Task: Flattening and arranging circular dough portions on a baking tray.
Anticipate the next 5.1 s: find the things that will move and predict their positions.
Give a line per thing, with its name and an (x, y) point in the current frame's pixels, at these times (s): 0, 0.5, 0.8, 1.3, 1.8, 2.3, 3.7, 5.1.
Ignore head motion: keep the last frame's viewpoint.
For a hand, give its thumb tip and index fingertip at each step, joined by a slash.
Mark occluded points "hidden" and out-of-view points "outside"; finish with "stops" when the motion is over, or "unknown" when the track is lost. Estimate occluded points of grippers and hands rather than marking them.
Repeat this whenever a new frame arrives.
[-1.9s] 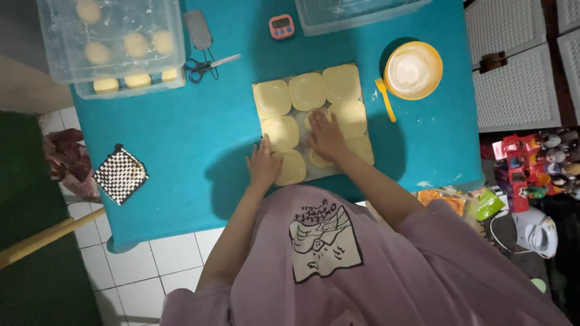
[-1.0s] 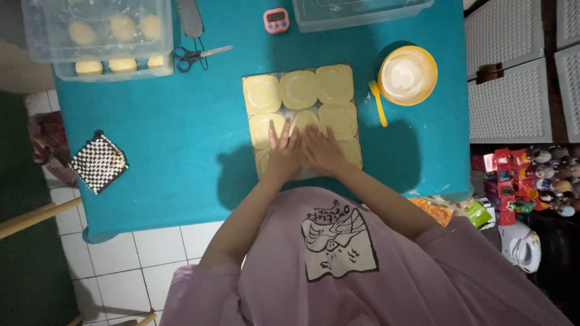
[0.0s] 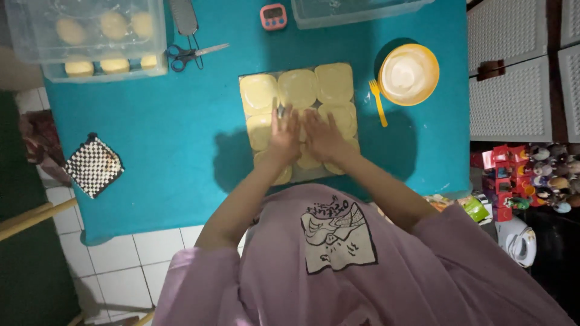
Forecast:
left hand: (295, 143)/(297, 119) (297, 151)/(295, 132) (297, 153)/(298, 130) (294, 143)/(291, 115) (297, 151)/(296, 132) (299, 148)/(295, 128) (299, 140)/(296, 115) (298, 151)/(299, 131)
right hand: (307, 141)/(304, 121) (297, 140)/(295, 123) (289, 131)/(287, 111) (310, 133)/(308, 113) (314, 149)/(310, 133) (303, 139)/(303, 117) (315, 123)/(314, 107) (324, 143)/(316, 130)

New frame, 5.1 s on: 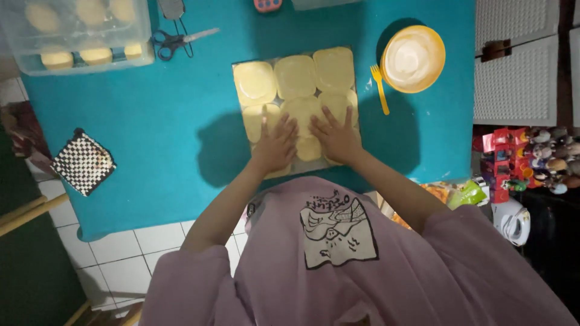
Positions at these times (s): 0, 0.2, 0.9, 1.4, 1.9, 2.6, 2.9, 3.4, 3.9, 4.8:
yellow plastic fork: (381, 89) (381, 89) (381, 89) (381, 89) (381, 89) (381, 89) (381, 89) (381, 89) (381, 89) (397, 87)
clear round plastic container: (411, 59) (411, 59) (411, 59) (411, 59) (411, 59) (416, 62) (361, 92) (314, 117) (318, 114) (424, 64)
round yellow dough portion: (302, 117) (299, 113) (294, 109) (295, 112) (315, 119) stops
left hand: (294, 150)/(295, 129) (298, 149)/(297, 128) (282, 136)/(265, 101) (284, 136)/(272, 104) (294, 163)/(268, 123) (286, 164)/(258, 135) (284, 165)/(260, 135) (289, 162)/(261, 133) (342, 113)/(334, 80) (280, 148)/(262, 125)
right hand: (321, 140)/(312, 128) (312, 142)/(302, 126) (283, 124)/(284, 100) (287, 136)/(287, 112) (307, 132)/(313, 111) (400, 67)/(405, 69) (352, 103)/(356, 99) (305, 138)/(306, 129) (303, 140)/(303, 113) (394, 87)/(399, 84)

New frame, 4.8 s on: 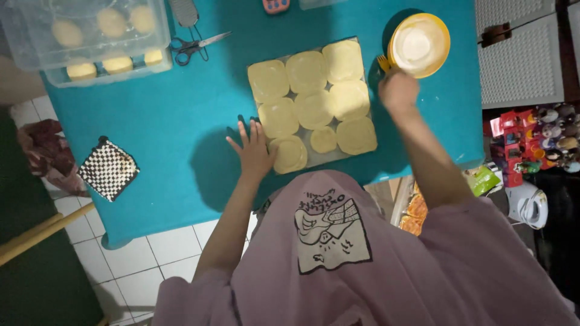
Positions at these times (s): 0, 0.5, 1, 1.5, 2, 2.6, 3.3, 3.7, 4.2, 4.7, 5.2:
yellow plastic fork: (390, 76) (343, 109) (326, 122) (333, 129) (331, 112) (336, 123) (337, 122) (377, 92) (369, 98) stops
round yellow dough portion: (323, 139) (323, 139) (323, 139) (323, 139) (323, 139) (323, 139) (323, 139) (323, 139) (303, 142) (299, 145) (300, 152)
left hand: (276, 145)/(257, 123) (274, 151)/(266, 130) (273, 148)/(265, 134) (272, 152)/(262, 134) (275, 155)/(263, 136) (275, 154)/(265, 135) (272, 151)/(263, 137) (266, 150)/(256, 130) (297, 165)/(299, 145) (296, 165)/(294, 142) (302, 171)/(295, 147)
right hand: (388, 77)/(393, 73) (340, 109)/(340, 95) (318, 121)/(318, 111) (322, 127)/(324, 119) (318, 113)/(319, 103) (325, 122)/(327, 113) (325, 125)/(327, 117) (365, 94)/(387, 74) (309, 167)/(306, 146) stops

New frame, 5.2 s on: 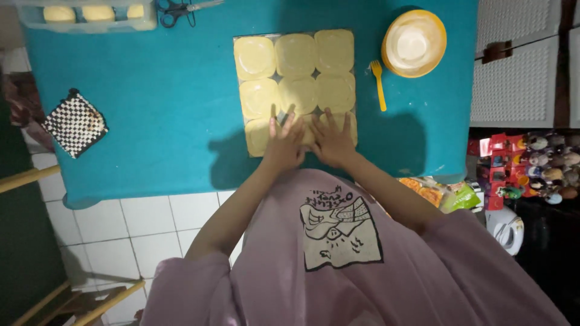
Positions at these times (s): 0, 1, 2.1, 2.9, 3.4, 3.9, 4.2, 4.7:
round yellow dough portion: (306, 129) (302, 143) (302, 144) (303, 143) (300, 137) (304, 135) (299, 137) (300, 136)
left hand: (305, 151)/(301, 124) (287, 162)/(282, 137) (302, 187)/(294, 152) (305, 166)/(300, 127) (301, 177)/(296, 140) (322, 165)/(313, 120) (320, 179)/(315, 137) (297, 181)/(289, 149)
right hand: (312, 144)/(311, 121) (298, 150)/(292, 130) (321, 174)/(308, 157) (306, 150)/(302, 133) (313, 162)/(314, 141) (317, 143)/(321, 120) (321, 162)/(323, 141) (319, 163)/(306, 148)

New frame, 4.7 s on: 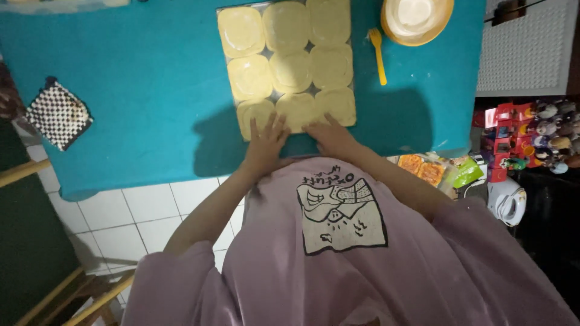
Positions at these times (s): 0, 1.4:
left hand: (295, 161)/(286, 128) (304, 125)/(298, 93)
right hand: (318, 142)/(303, 126) (314, 105)/(314, 88)

